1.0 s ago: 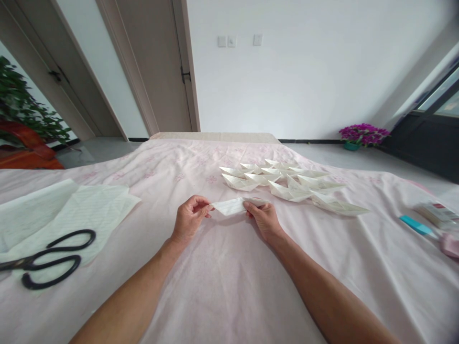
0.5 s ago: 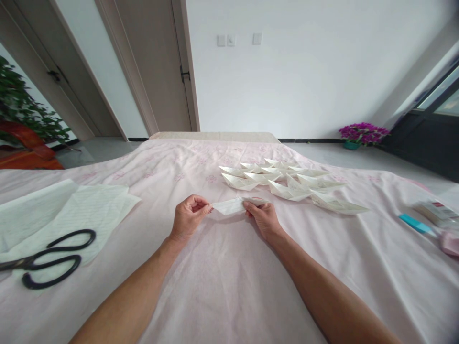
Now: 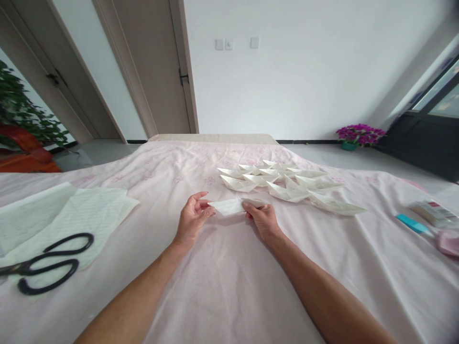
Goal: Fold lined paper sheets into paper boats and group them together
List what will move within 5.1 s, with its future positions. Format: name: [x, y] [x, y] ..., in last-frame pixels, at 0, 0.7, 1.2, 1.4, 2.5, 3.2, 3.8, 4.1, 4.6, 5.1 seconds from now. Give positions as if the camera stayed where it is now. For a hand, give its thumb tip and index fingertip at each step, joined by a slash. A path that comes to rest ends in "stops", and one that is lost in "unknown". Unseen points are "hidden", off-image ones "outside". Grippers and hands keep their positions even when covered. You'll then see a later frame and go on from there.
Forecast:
lined paper boat: [229, 206] [226, 207] [226, 207] [227, 207] [221, 221] [225, 219] [219, 217] [219, 216] [224, 213] [225, 216]
left hand: [212, 206]/[204, 195] [225, 208]/[226, 215] [221, 209]/[222, 220] [218, 209]/[219, 216] [219, 212]/[224, 223] [219, 208]/[216, 218] [210, 203]/[209, 218] [207, 202]/[207, 213] [219, 208]/[218, 202] [225, 212]/[225, 208]
right hand: [243, 203]/[247, 213] [233, 208]/[237, 216] [245, 201]/[247, 213] [248, 200]/[246, 206] [224, 221]/[229, 228] [225, 223]/[229, 231] [226, 231]/[229, 236] [227, 229]/[232, 236] [232, 220]/[232, 227] [235, 217]/[234, 220]

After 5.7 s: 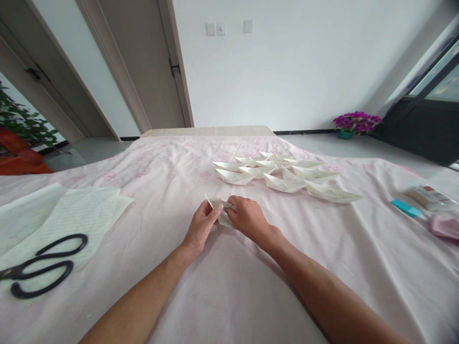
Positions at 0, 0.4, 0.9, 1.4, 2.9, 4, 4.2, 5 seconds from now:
lined paper boat: [223, 214] [225, 217] [227, 216] [225, 216] [220, 201] stops
left hand: [222, 205]/[222, 204] [224, 206]/[225, 205] [222, 205]/[227, 202] [221, 204]/[226, 201] [196, 196]/[196, 193] [190, 210]/[189, 205] stops
right hand: [230, 208]/[230, 211] [230, 208]/[231, 209] [228, 207]/[230, 212] [228, 207]/[229, 209] [249, 207]/[237, 197] [264, 211]/[260, 208] [265, 210]/[260, 207] [248, 205]/[240, 199]

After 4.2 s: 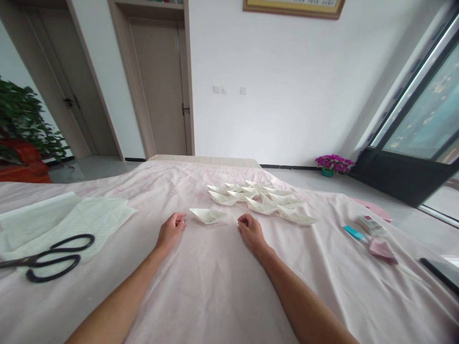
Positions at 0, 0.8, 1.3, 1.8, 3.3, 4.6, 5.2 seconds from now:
lined paper boat: [209, 217] [210, 216] [228, 209] [243, 208] stops
right hand: [243, 225]/[239, 223] [230, 219]/[224, 214] [243, 212]/[240, 214] [259, 213]/[254, 212] [253, 242]/[245, 242] [255, 244]/[246, 245] [256, 246]/[247, 246]

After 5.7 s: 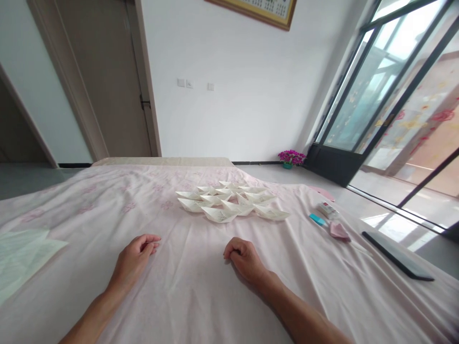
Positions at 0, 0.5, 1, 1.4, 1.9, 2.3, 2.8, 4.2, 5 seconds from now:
lined paper boat: [271, 213] [271, 213] [271, 213] [271, 213] [271, 213] [269, 213] [272, 214] [178, 252] [190, 239]
left hand: [154, 243]/[157, 239] [155, 244]/[158, 240] [155, 243]/[158, 241] [155, 243]/[158, 241] [156, 244]/[158, 241] [155, 244]/[157, 242] [155, 246]/[157, 244] [175, 245]/[176, 255] [157, 229]/[164, 228]
right hand: [236, 258]/[226, 260] [236, 258]/[226, 260] [236, 259]/[226, 261] [237, 259]/[226, 261] [255, 234]/[247, 231] [277, 222]/[274, 216] [280, 222]/[276, 223] [195, 245]/[190, 236] [207, 244]/[205, 246]

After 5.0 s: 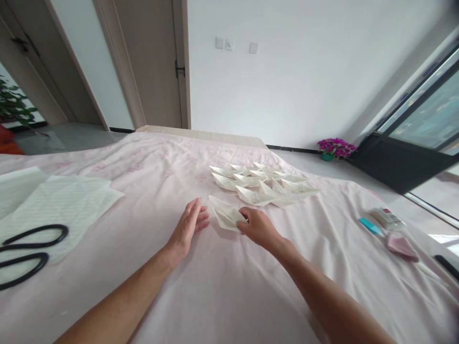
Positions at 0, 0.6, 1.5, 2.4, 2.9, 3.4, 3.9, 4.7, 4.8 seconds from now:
lined paper boat: [227, 216] [222, 217] [219, 225] [219, 218] [208, 208] [296, 211] [316, 207] stops
left hand: [199, 200]/[202, 200] [219, 221]/[220, 217] [216, 226]/[219, 226] [218, 221]/[220, 214] [218, 213]/[218, 207] [222, 220]/[217, 213] [227, 228]/[223, 225] stops
right hand: [243, 224]/[241, 226] [228, 218]/[232, 224] [226, 216]/[223, 220] [227, 216]/[226, 211] [230, 219]/[227, 222] [317, 222]/[314, 225] [341, 217]/[337, 218] [336, 221]/[327, 216] [336, 219]/[326, 213]

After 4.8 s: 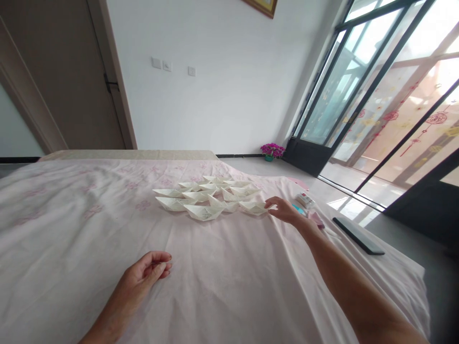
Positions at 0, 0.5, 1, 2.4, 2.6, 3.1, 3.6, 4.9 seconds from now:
lined paper boat: [224, 204] [223, 204] [214, 192] [158, 244] [155, 244] [142, 244] [140, 246] [143, 253]
left hand: [167, 260]/[169, 260] [169, 262]/[169, 260] [167, 257]/[170, 259] [126, 248]/[153, 244] [143, 247]/[153, 252] [144, 248]/[148, 256] [140, 249]/[147, 253] [124, 245]/[141, 244]
right hand: [273, 212]/[266, 209] [233, 210]/[231, 207] [224, 200]/[223, 202] [165, 235]/[165, 239] [162, 239]/[163, 243] [159, 244]/[158, 249] [154, 249]/[157, 255] [153, 264]/[150, 234]

